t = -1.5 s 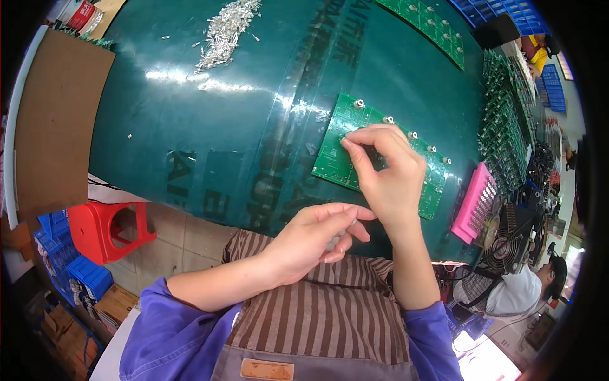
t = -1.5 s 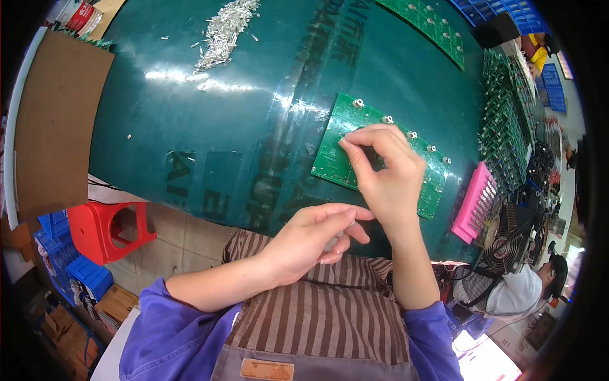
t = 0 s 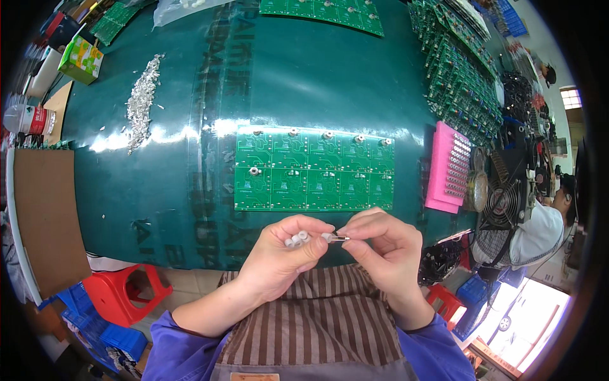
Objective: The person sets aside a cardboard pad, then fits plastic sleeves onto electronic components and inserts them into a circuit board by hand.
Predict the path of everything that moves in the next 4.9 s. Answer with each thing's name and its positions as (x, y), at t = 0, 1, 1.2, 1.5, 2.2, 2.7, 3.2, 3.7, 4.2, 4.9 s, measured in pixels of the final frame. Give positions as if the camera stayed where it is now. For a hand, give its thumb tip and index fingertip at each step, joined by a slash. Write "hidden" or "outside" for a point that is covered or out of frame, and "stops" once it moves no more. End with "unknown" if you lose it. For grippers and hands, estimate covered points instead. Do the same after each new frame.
handful of white plastic sleeves: (298, 239) (287, 240) (278, 237) (291, 251) (292, 253) (288, 259) (286, 258) (296, 239) (304, 245) (314, 240)
small metal electronic component: (341, 238) (322, 237) (309, 226) (295, 168) stops
small metal electronic component: hidden hidden hidden hidden hidden hidden hidden hidden (449, 175) (356, 238)
left hand: (324, 239)/(330, 229) (317, 241)/(321, 228) (302, 230)/(305, 218) (282, 217)/(308, 214) (286, 217)/(313, 218) (294, 219)/(321, 221) (293, 220)/(318, 222) (288, 230)/(304, 229) (320, 239)/(333, 226) (340, 238)/(345, 226)
right hand: (344, 243)/(349, 234) (327, 244)/(330, 236) (318, 227)/(319, 220) (305, 164)/(307, 159) (304, 166)/(305, 161) (304, 164)/(306, 161) (302, 166)/(306, 164) (305, 180)/(310, 174) (448, 176)/(454, 177) (354, 246)/(363, 236)

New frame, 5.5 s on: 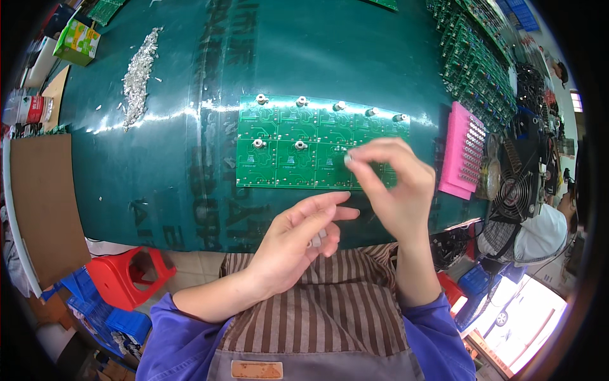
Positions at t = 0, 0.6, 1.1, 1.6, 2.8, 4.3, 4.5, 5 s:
handful of white plastic sleeves: (317, 238) (313, 240) (313, 241) (310, 231) (340, 224) (338, 238) (334, 249) (334, 247)
small metal electronic component: (348, 158) (341, 144) (337, 144) stops
small metal electronic component: hidden hidden hidden hidden (382, 217) (375, 149) stops
left hand: (328, 205)/(346, 194) (317, 203)/(343, 204) (313, 198)/(336, 211) (331, 217)/(349, 216) (361, 216)/(371, 211) (346, 214)/(363, 210) (348, 212)/(364, 217) (343, 210)/(360, 221)
right hand: (357, 164)/(359, 160) (351, 143)/(356, 140) (347, 146)/(351, 144) (413, 166)/(418, 164) (378, 221)/(389, 216) (382, 150)/(385, 144) stops

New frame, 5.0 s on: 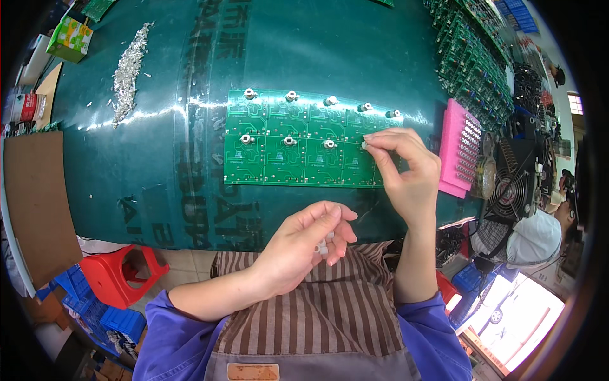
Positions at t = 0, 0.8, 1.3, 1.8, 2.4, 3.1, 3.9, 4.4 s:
green circuit board panel: (315, 139) (315, 139) (315, 139) (315, 139) (315, 139) (315, 139) (320, 141) (327, 115)
handful of white plastic sleeves: (324, 245) (320, 225) (342, 224) (351, 225) (337, 218) hidden hidden hidden
small metal electronic component: (246, 139) (246, 139) (246, 139) (246, 139) (246, 139) (246, 139) (246, 141) (250, 115)
small metal electronic component: (288, 141) (288, 141) (288, 141) (288, 141) (288, 141) (288, 141) (288, 142) (292, 114)
small metal electronic component: (328, 144) (328, 144) (328, 144) (328, 144) (328, 144) (328, 144) (328, 145) (331, 117)
small metal electronic component: (364, 145) (364, 148) (364, 148) (364, 148) (364, 148) (364, 148) (362, 148) (367, 122)
small metal electronic component: hidden hidden (456, 170) (380, 225) (371, 222) (389, 147) (394, 152) (396, 127)
left hand: (334, 207)/(351, 219) (343, 220)/(350, 222) (359, 218)/(370, 210) (369, 228)/(379, 208) (359, 216)/(365, 206) (349, 212)/(354, 242) (310, 198)/(317, 178) (309, 164)/(318, 149)
right hand: (376, 145)/(376, 141) (435, 168)/(442, 163) (457, 179)/(463, 176) (382, 230)/(392, 220) (373, 224)/(382, 217) (400, 150)/(402, 143) (416, 147)/(421, 141) (478, 97)/(494, 77)

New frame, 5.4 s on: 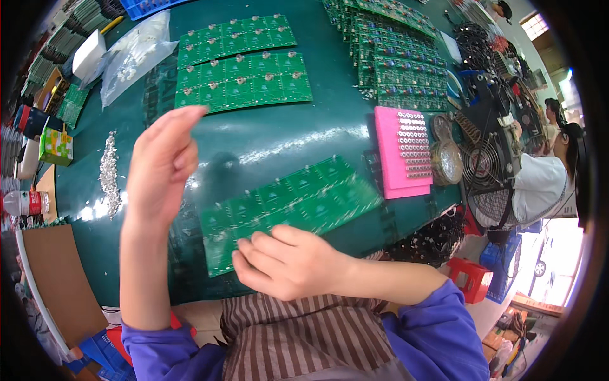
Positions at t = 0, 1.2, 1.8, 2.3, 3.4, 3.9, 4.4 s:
green circuit board panel: (288, 211) (271, 214) stops
handful of white plastic sleeves: hidden (245, 252) (283, 236) (286, 238) (285, 239) (289, 254) (289, 254)
small metal electronic component: hidden (397, 150) (315, 228) (313, 237) (328, 163) stops
left hand: (198, 118)/(206, 118) (243, 220)/(256, 212) (293, 224)/(314, 223) (299, 229)/(310, 223) (301, 230)/(310, 216) (288, 225)/(305, 213) (288, 226)/(306, 214)
right hand: (258, 264)/(248, 254) (403, 155)/(409, 154) (317, 239)/(321, 225) (317, 243)/(320, 234) (337, 162)/(338, 157) (337, 159)/(338, 157) (336, 165)/(338, 161)

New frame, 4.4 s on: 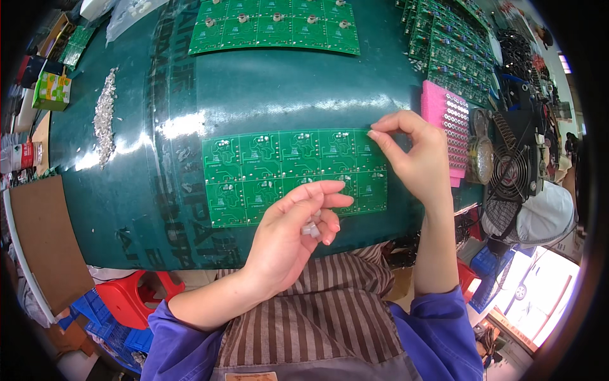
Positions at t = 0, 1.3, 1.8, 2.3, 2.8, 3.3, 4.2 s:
handful of white plastic sleeves: (310, 227) (313, 215) (318, 217) (321, 214) (313, 217) (317, 236) (315, 229)
small metal electronic component: hidden hidden (442, 131) (375, 204) (361, 207) (350, 147) (338, 133)
left hand: (317, 193)/(337, 183) (343, 202)/(352, 194) (348, 206)/(356, 197) (350, 203)/(360, 196) (345, 209)/(354, 191) (325, 197)/(339, 182) (309, 192)/(340, 188)
right hand: (378, 134)/(382, 130) (439, 144)/(444, 142) (442, 138)/(450, 136) (368, 214)/(374, 195) (359, 215)/(366, 200) (359, 156)/(361, 148) (353, 134)/(353, 128)

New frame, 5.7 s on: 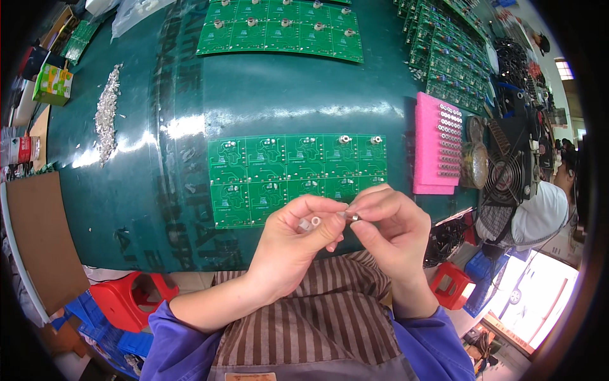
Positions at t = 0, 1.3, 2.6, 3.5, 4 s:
handful of white plastic sleeves: (309, 224) (306, 232) (306, 243) (301, 228) (306, 231)
small metal electronic component: (354, 217) (310, 135) (308, 141) stops
small metal electronic component: hidden hidden hidden (413, 164) (358, 227)
left hand: (338, 219)/(342, 206) (315, 203)/(333, 193) (315, 203)/(336, 200) (331, 222)/(342, 208) (341, 232)/(346, 211)
right hand: (353, 225)/(363, 216) (321, 134)/(321, 127) (322, 145)/(325, 141) (423, 168)/(425, 166) (360, 231)/(368, 223)

